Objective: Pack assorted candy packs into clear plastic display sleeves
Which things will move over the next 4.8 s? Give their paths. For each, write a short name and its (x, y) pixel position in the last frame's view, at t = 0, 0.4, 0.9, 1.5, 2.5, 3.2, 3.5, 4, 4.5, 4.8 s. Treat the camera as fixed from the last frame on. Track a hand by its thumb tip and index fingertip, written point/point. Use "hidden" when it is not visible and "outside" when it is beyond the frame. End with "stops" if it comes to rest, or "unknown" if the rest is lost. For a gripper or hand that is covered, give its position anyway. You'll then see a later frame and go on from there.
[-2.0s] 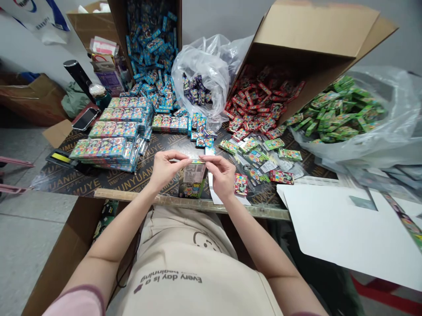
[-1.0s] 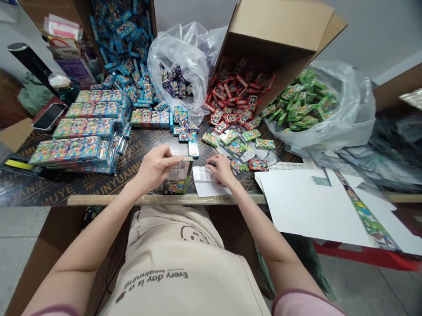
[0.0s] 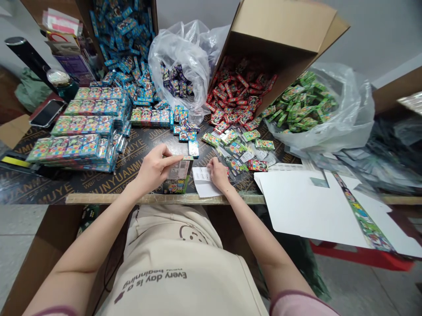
clear display sleeve with printed card: (178, 175) (177, 175) (174, 175) (171, 171) (144, 182) (168, 172) (167, 174) (162, 175) (165, 169) (165, 127)
left hand: (174, 161)/(184, 157) (175, 162)/(171, 166) (179, 162)/(171, 167) (163, 159)/(168, 151) (163, 188)/(170, 171) (166, 156)/(167, 154) (168, 162)/(166, 164) (171, 166)/(164, 165) (168, 165)/(159, 149) (158, 137)/(158, 130)
right hand: (211, 165)/(207, 165) (195, 142)/(197, 147) (173, 156)/(180, 159) (199, 155)/(200, 153) (203, 162)/(202, 163) (205, 146)/(206, 149) (179, 150)/(187, 153) (163, 158)/(169, 159) (171, 150)/(171, 143) (193, 151)/(195, 144)

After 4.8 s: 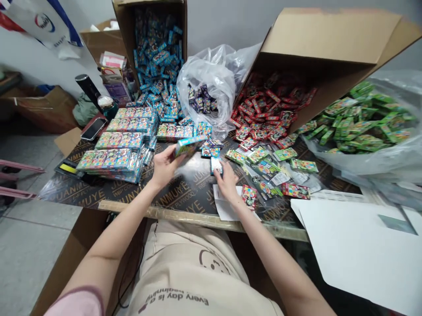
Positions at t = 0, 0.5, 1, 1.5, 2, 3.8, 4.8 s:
clear display sleeve with printed card: (190, 146) (178, 126) stops
clear display sleeve with printed card: hidden hidden (241, 158) (238, 166) (243, 145) hidden (191, 203)
green candy pack: hidden hidden (259, 155) (246, 169) (231, 182) stops
left hand: (184, 156)/(184, 149) (186, 137)/(187, 131) (201, 187)/(204, 180) (192, 196)/(195, 190) (199, 199)/(192, 176) unknown
right hand: (216, 169)/(219, 161) (213, 172)/(216, 163) (251, 157)/(270, 148) (245, 175)/(252, 160) (251, 169)/(247, 145) (184, 207)/(196, 191) (188, 205)/(196, 201)

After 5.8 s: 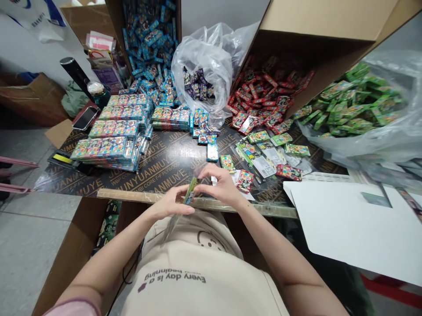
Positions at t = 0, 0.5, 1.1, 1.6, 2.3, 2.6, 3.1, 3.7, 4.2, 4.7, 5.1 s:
clear display sleeve with printed card: (184, 202) (180, 196) (183, 199) (191, 195) (192, 188) (189, 168) (199, 171) (199, 171) (202, 176) stops
left hand: (194, 210)/(202, 190) (185, 183)/(187, 191) (194, 208)/(200, 193) (195, 213)/(198, 185) (187, 176)/(185, 180) (188, 166)/(187, 166) (178, 152)/(196, 153) (192, 159)/(193, 156) (199, 172)/(205, 166) (203, 170)/(198, 171) (197, 176)/(201, 173)
right hand: (192, 188)/(198, 182) (202, 171)/(205, 152) (195, 176)/(203, 162) (195, 214)/(187, 199) (190, 176)/(188, 172) (194, 179)/(193, 168) (218, 149)/(207, 161) (209, 154)/(208, 153) (208, 171)/(203, 168) (206, 167)/(204, 171) (212, 170)/(207, 170)

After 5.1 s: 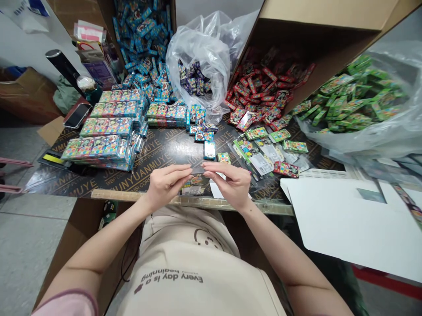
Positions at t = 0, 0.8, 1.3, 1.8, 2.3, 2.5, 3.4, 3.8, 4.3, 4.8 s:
clear display sleeve with printed card: (194, 181) (195, 181) (196, 183) (172, 168) (162, 174) (158, 174) (158, 174) (158, 174) (166, 174) (166, 177)
blue candy pack with pale back: (209, 149) (209, 149) (209, 149) (209, 149) (207, 153) (187, 159) (168, 174) (188, 181) (202, 171) (201, 177)
left hand: (191, 177)/(195, 174) (196, 174)/(194, 176) (187, 179)/(193, 177) (145, 161)/(141, 158) (182, 176)/(183, 168) (188, 162)/(192, 164) (180, 168)/(166, 152) (185, 173)/(177, 156) (181, 186)/(184, 155) (179, 189)/(181, 153)
right hand: (206, 171)/(202, 171) (207, 170)/(203, 172) (207, 187)/(202, 177) (190, 163)/(193, 152) (208, 160)/(203, 142) (194, 173)/(198, 139) (188, 195)/(195, 186) (191, 188)/(190, 163) (195, 183)/(203, 158) (195, 189)/(199, 164)

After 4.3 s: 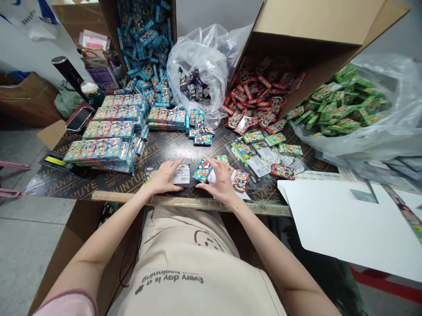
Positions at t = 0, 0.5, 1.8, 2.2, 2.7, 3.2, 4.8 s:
clear display sleeve with printed card: (167, 175) (168, 177) (180, 167) (173, 171) (166, 165) (158, 169) (173, 177)
purple candy pack: (204, 130) (204, 130) (204, 130) (204, 130) (195, 169) (194, 162) hidden
blue candy pack: (203, 140) (203, 140) (203, 140) (203, 140) (195, 153) (196, 147) (196, 147)
red candy pack: (283, 172) (283, 172) (283, 172) (283, 172) (283, 172) (283, 172) (267, 164)
left hand: (181, 187)/(184, 157) (180, 190)/(182, 154) (193, 178)/(184, 145) (188, 183)/(187, 152) (179, 184)/(162, 143) (174, 183)/(155, 145) (188, 187)/(181, 154)
right hand: (195, 184)/(203, 159) (195, 189)/(199, 165) (194, 176)/(192, 158) (201, 133)/(209, 120) (185, 160)/(192, 149) (193, 173)/(191, 148) (255, 162)/(271, 143)

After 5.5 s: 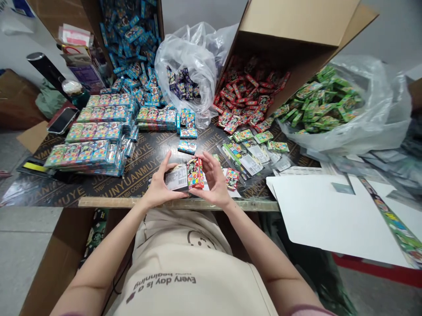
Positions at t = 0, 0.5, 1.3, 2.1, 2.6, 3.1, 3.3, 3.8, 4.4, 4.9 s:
clear display sleeve with printed card: (169, 179) (165, 178) (158, 177) (147, 177) (154, 181) (163, 165) (181, 176) (183, 172) (184, 177) (184, 177)
red candy pack: (195, 174) (184, 172) hidden hidden hidden hidden hidden hidden hidden hidden
green candy pack: (216, 161) (216, 161) (196, 162) (187, 168) (187, 180) (175, 155) (185, 152) (183, 152) hidden hidden
left hand: (187, 195)/(169, 151) (180, 188)/(177, 154) (176, 177)/(162, 144) (165, 177)/(140, 144) (175, 192)/(170, 155) (182, 171)/(151, 142) (181, 160)/(172, 149) (169, 155)/(173, 158) (176, 155)/(177, 155) (179, 156)/(174, 160)
right hand: (192, 189)/(205, 149) (205, 169)/(209, 143) (197, 168)/(192, 149) (183, 177)/(188, 151) (187, 192)/(176, 165) (194, 166)/(209, 144) (194, 155)/(188, 144) (194, 146)/(187, 150) (194, 153)/(198, 144) (194, 154)/(193, 155)

